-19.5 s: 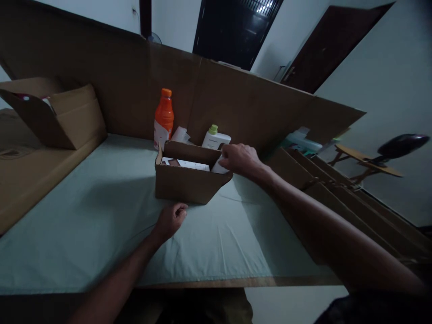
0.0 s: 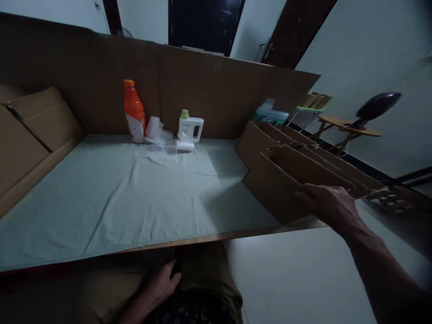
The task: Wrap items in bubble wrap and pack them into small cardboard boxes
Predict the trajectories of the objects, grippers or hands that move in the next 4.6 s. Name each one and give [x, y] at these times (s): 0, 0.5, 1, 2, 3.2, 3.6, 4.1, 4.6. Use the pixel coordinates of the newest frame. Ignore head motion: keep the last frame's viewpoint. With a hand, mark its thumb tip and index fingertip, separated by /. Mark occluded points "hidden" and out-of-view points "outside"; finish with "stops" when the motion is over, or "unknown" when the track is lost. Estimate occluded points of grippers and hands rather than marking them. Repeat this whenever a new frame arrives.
small cardboard box with red packets inside: [282, 187] [205, 186] [206, 183] [184, 161] [171, 150] stops
bubble wrap sheet: [185, 145] [185, 145] [185, 145] hidden [215, 164] [208, 171] [178, 199] [174, 210]
left hand: [179, 274]/[182, 260] [164, 253]/[165, 263] [177, 209]/[175, 193] [162, 184]/[158, 178] [155, 179]/[146, 170] [149, 179]/[139, 168] [156, 182]/[156, 178] [157, 232]/[161, 221]
right hand: [292, 189]/[302, 198] [253, 199]/[259, 179] [220, 203]/[222, 201] [184, 132]/[185, 132] [200, 172]/[200, 164] [209, 179]/[211, 175] [204, 193]/[206, 188] [182, 183]/[180, 173]

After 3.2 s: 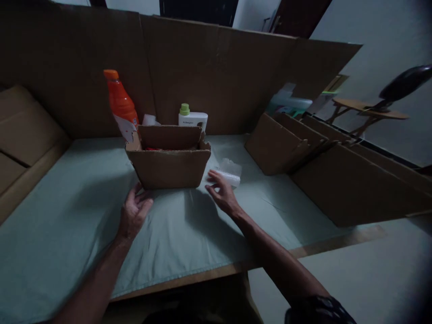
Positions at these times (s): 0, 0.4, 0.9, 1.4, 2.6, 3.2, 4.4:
bubble wrap sheet: [227, 176] [216, 183] [181, 221] [177, 240] [169, 243] [166, 242] [162, 272]
left hand: [151, 197]/[141, 183] [145, 196]/[133, 181] [153, 201]/[153, 193] [156, 271]/[161, 253] [169, 259]/[170, 243] [166, 255]/[167, 242] [166, 270]/[168, 259]
right hand: [207, 185]/[206, 173] [218, 190]/[219, 184] [212, 208]/[214, 201] [185, 197]/[183, 184] [196, 272]/[191, 254] [192, 255]/[187, 241] [184, 265]/[187, 243]

